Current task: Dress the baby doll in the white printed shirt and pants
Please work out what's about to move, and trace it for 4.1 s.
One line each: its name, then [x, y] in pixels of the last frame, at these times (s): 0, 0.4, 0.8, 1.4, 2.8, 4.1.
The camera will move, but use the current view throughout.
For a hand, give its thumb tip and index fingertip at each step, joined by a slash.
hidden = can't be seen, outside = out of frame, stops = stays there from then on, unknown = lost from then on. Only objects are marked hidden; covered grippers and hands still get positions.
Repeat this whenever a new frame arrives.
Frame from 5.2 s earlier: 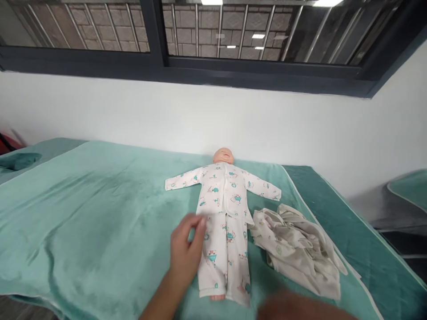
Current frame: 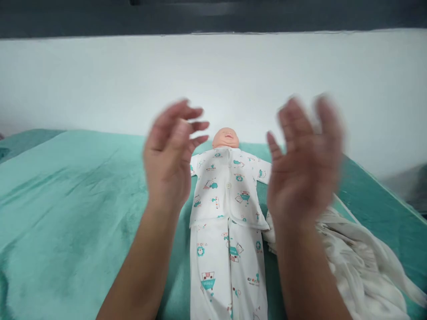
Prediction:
left hand: [202, 132]/[203, 118] [225, 163]/[231, 158] [221, 167]/[230, 165] [227, 167]/[227, 169] [226, 167]/[232, 166] [228, 183]/[230, 186]
right hand: [285, 143]/[291, 112] [241, 162]/[238, 156] [238, 170]/[236, 168] [234, 167]/[231, 168] [236, 163]/[233, 165] [229, 165]/[225, 171]

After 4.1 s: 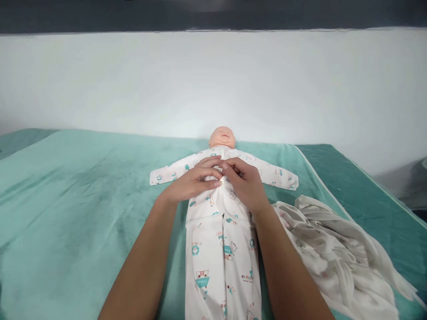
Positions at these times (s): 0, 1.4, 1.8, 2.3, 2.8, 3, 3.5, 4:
white printed baby shirt: [223, 185] [222, 184] [221, 174] [221, 172] [222, 173] [221, 171] [220, 166] [221, 165]
left hand: [223, 182]/[225, 185] [226, 182]/[218, 188] [207, 162]/[199, 167] [177, 172]/[186, 164] [171, 167]/[180, 159] [194, 161]/[198, 154] [193, 160]/[194, 153] [189, 164]/[198, 156]
right hand: [224, 164]/[220, 170] [223, 166]/[221, 172] [235, 160]/[232, 164] [251, 174]/[252, 170] [266, 207]/[267, 194] [258, 186]/[259, 175] [237, 155]/[237, 154] [249, 156]/[242, 147]

